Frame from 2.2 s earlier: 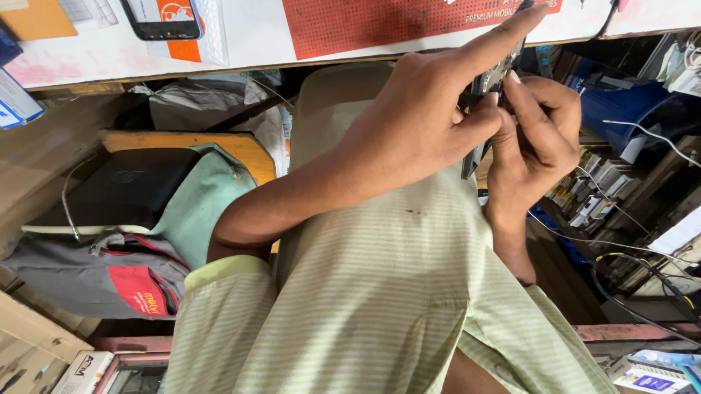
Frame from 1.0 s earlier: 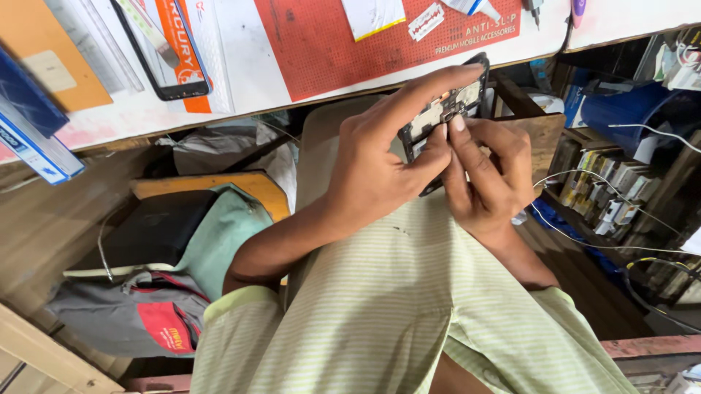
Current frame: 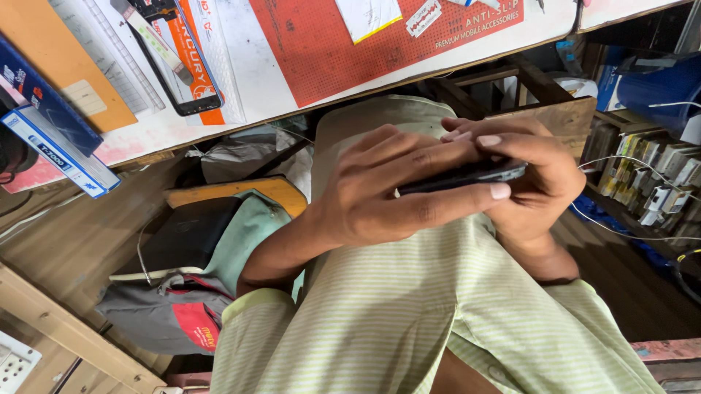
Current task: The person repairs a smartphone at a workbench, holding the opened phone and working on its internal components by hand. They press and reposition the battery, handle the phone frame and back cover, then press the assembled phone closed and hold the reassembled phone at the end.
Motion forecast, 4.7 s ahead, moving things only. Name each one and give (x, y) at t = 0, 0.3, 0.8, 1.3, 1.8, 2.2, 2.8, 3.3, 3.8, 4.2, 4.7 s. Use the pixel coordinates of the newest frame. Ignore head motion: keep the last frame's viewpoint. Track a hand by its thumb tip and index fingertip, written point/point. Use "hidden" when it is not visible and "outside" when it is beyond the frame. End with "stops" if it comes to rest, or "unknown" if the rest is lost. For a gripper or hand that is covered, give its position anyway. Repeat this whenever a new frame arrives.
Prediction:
opened smartphone: (462, 177) (466, 185) (466, 182) (459, 172) (453, 162) (451, 189) (461, 200) (476, 176) (467, 160) (449, 144) (443, 141)
left hand: (458, 183)/(505, 191) (461, 188)/(509, 203) (475, 195)/(508, 201) (465, 179)/(491, 179) (446, 174)/(485, 168) (460, 199)/(491, 203) (475, 223)/(486, 229) (447, 181)/(461, 156) (452, 167)/(460, 144) (443, 161)/(447, 117) (430, 156)/(424, 122)
right hand: (469, 190)/(488, 135) (475, 182)/(494, 145) (473, 196)/(494, 145) (462, 193)/(491, 145) (461, 175)/(487, 144) (459, 199)/(486, 155) (473, 225)/(500, 166) (458, 185)/(504, 145) (453, 169)/(500, 135) (453, 158)/(491, 126) (449, 155)/(497, 129)

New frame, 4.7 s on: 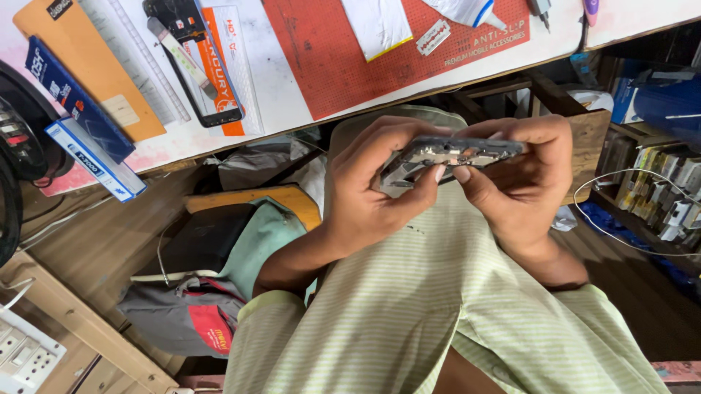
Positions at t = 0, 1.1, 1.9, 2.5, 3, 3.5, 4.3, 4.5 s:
opened smartphone: (451, 155) (457, 162) (480, 192) (500, 191) (506, 192) (500, 181) (443, 239) (436, 223)
left hand: (439, 169)/(433, 138) (441, 196)/(439, 133) (486, 247)/(468, 144) (504, 245)/(484, 160) (508, 245)/(494, 164) (489, 227)/(484, 149) (404, 221)/(411, 211) (397, 219)/(390, 213)
right hand: (458, 168)/(505, 144) (473, 161)/(514, 116) (503, 160)/(492, 114) (527, 166)/(515, 132) (541, 176)/(522, 134) (520, 172)/(516, 115) (450, 215)/(431, 151) (456, 214)/(447, 164)

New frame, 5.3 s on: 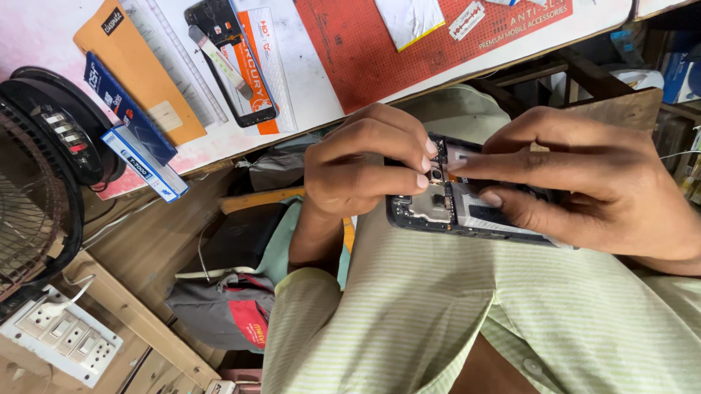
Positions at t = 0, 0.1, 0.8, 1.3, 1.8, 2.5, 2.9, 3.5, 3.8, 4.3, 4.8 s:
opened smartphone: (471, 200) (472, 202) (472, 210) (468, 202) (472, 204) (471, 203) (448, 136) (445, 130) (452, 138) (492, 181) (461, 139)
left hand: (426, 185)/(421, 178) (427, 186)/(424, 177) (431, 189)/(426, 182) (421, 190)/(416, 181) (429, 198)/(423, 189) (422, 209)/(419, 200) (325, 130)/(356, 63) (407, 134)/(404, 80) (415, 156)/(409, 107) (435, 190)/(436, 183) (414, 151)/(411, 108)
right hand: (494, 199)/(471, 169) (492, 201)/(469, 171) (495, 217)/(468, 186) (494, 244)/(463, 183) (485, 266)/(456, 187) (491, 272)/(485, 172) (483, 192)/(502, 137) (482, 172)/(500, 138) (503, 170)/(518, 161) (523, 163)/(534, 182) (512, 158)/(532, 95)

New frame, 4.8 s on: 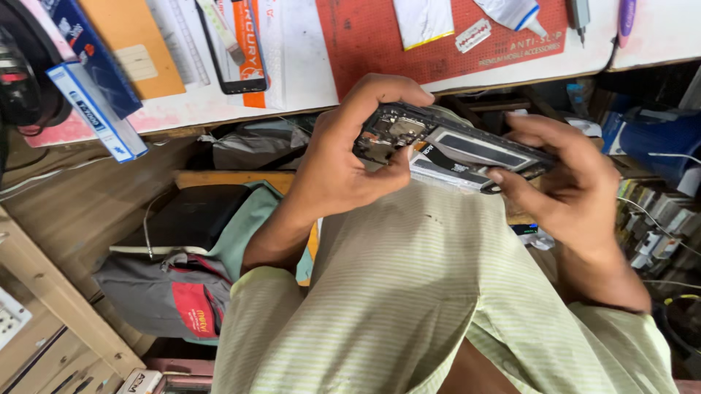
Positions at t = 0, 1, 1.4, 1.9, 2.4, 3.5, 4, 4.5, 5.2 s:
opened smartphone: (451, 148) (456, 135) (451, 138) (446, 133) (449, 133) (448, 128) (446, 124) (442, 125) (415, 125)
left hand: (407, 151)/(416, 106) (432, 148)/(438, 109) (433, 147)/(428, 105) (421, 134)/(411, 99) (421, 133)/(411, 96) (416, 150)/(421, 108) (417, 150)/(419, 109) (430, 138)/(409, 96) (389, 137)/(360, 70)
right hand: (491, 175)/(519, 120) (452, 147)/(497, 125) (442, 147)/(494, 130) (471, 157)/(491, 114) (474, 148)/(501, 123) (444, 137)/(500, 101) (435, 138)/(491, 100) (435, 135)/(488, 107) (438, 130)/(451, 98)

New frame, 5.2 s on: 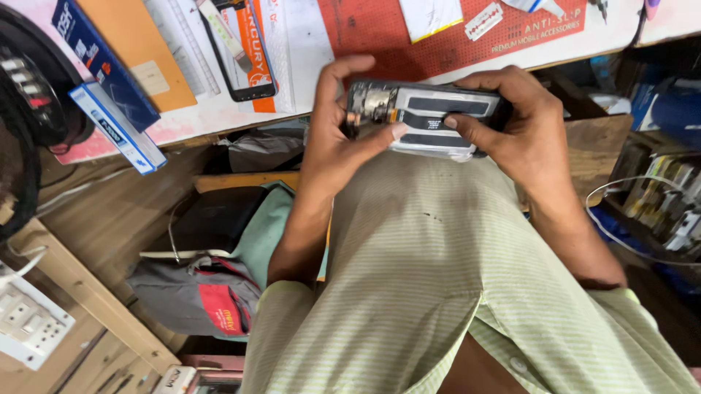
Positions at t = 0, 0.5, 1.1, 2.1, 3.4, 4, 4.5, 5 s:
opened smartphone: (427, 118) (394, 79) (345, 52) (398, 27) (383, 43) (422, 75) (428, 83) (432, 97)
white and orange phone battery: (432, 15) (432, 15) outside (398, 59) (385, 72) (415, 108) (416, 113) (420, 129)
left hand: (400, 133)/(368, 66) (402, 98)/(359, 46) (347, 51)/(328, 29) (380, 49)/(371, 6) (391, 61)/(369, 18) (424, 94)/(408, 41) (413, 66)/(418, 54) (411, 58)/(413, 55)
right hand: (451, 121)/(464, 87) (426, 110)/(439, 94) outside (435, 55)/(431, 17) (427, 59)/(433, 32) (447, 41)/(446, 11) (461, 45)/(459, 14) (460, 53)/(463, 36)

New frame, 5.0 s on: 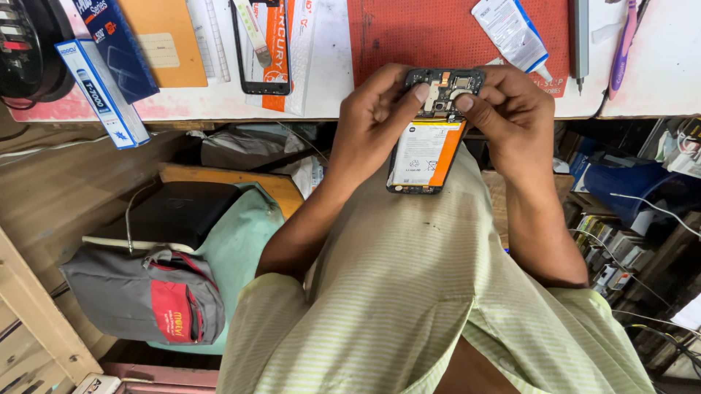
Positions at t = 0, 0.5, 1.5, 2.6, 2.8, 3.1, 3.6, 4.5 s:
opened smartphone: (434, 129) (432, 135) (438, 140) (416, 36) (416, 31) (418, 29) (416, 27) (413, 32)
white and orange phone battery: (427, 154) (424, 162) (431, 166) (415, 55) stops
left hand: (423, 91)/(425, 89) (425, 97)/(420, 105) (435, 108)/(430, 111) outside outside (397, 20)/outside (403, 50)/outside (403, 48)/(404, 1)
right hand: (463, 97)/(467, 83) (458, 128)/(465, 84) (462, 126)/(476, 98) (428, 26)/outside (424, 19)/outside (430, 12)/outside (418, 63)/(448, 4) (434, 63)/(428, 32)

